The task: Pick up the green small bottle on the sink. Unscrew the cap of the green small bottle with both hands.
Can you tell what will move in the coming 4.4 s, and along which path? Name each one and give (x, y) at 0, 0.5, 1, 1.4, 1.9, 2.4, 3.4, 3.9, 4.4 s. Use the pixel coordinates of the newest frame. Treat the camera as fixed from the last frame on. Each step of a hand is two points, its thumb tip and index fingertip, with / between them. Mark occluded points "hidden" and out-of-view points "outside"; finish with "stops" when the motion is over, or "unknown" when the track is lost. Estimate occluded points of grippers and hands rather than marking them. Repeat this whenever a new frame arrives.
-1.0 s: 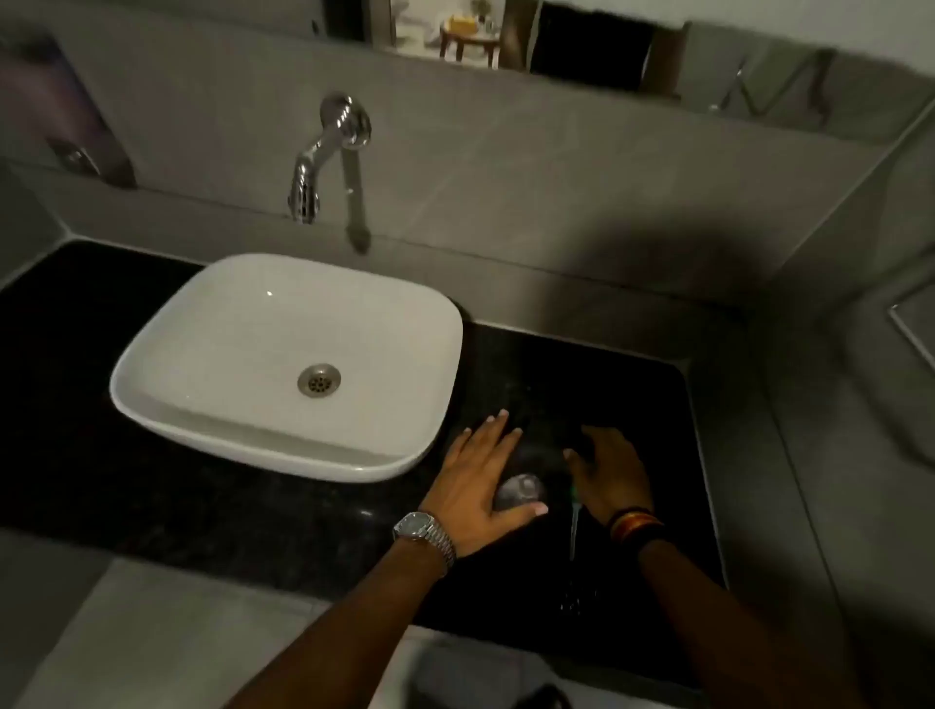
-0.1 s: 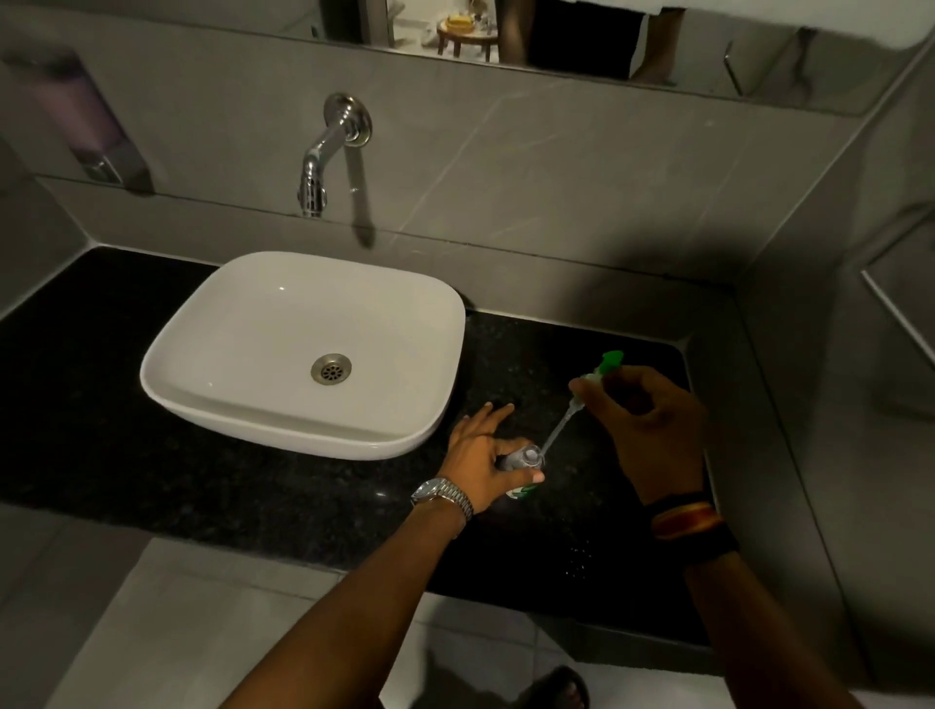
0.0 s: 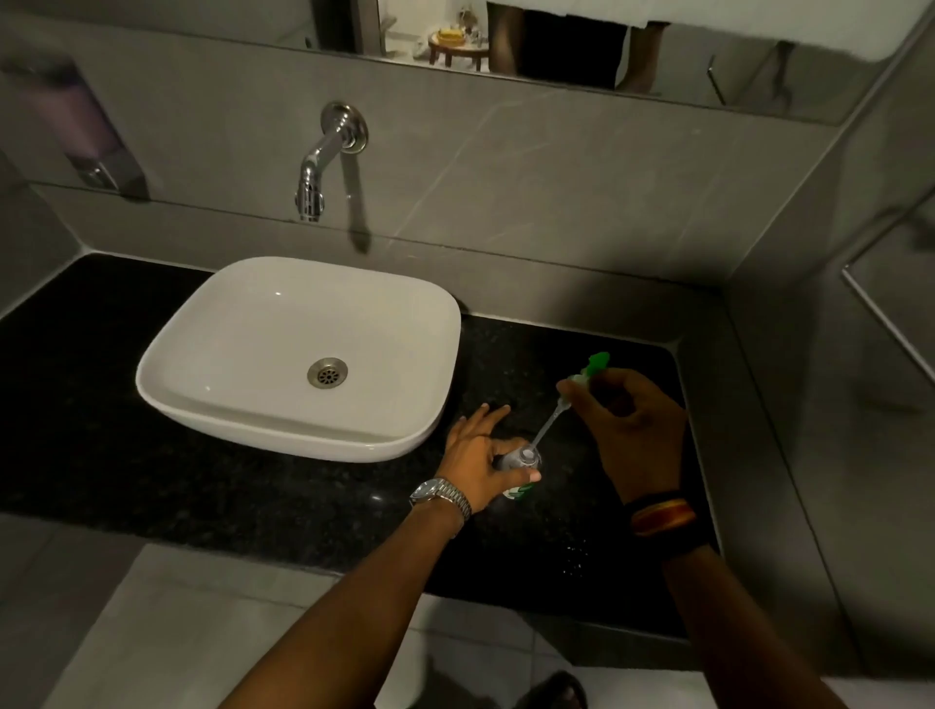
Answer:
green pump cap with dip tube: (580, 380) (528, 422) (536, 442) stops
right hand: (566, 386)/(585, 380) (526, 441)/(532, 423) (514, 456)/(545, 460) (513, 458)/(543, 452) (519, 462)/(534, 432) (522, 461)/(535, 447) (517, 455)/(539, 452) (512, 463)/(540, 442) (522, 463)/(532, 438)

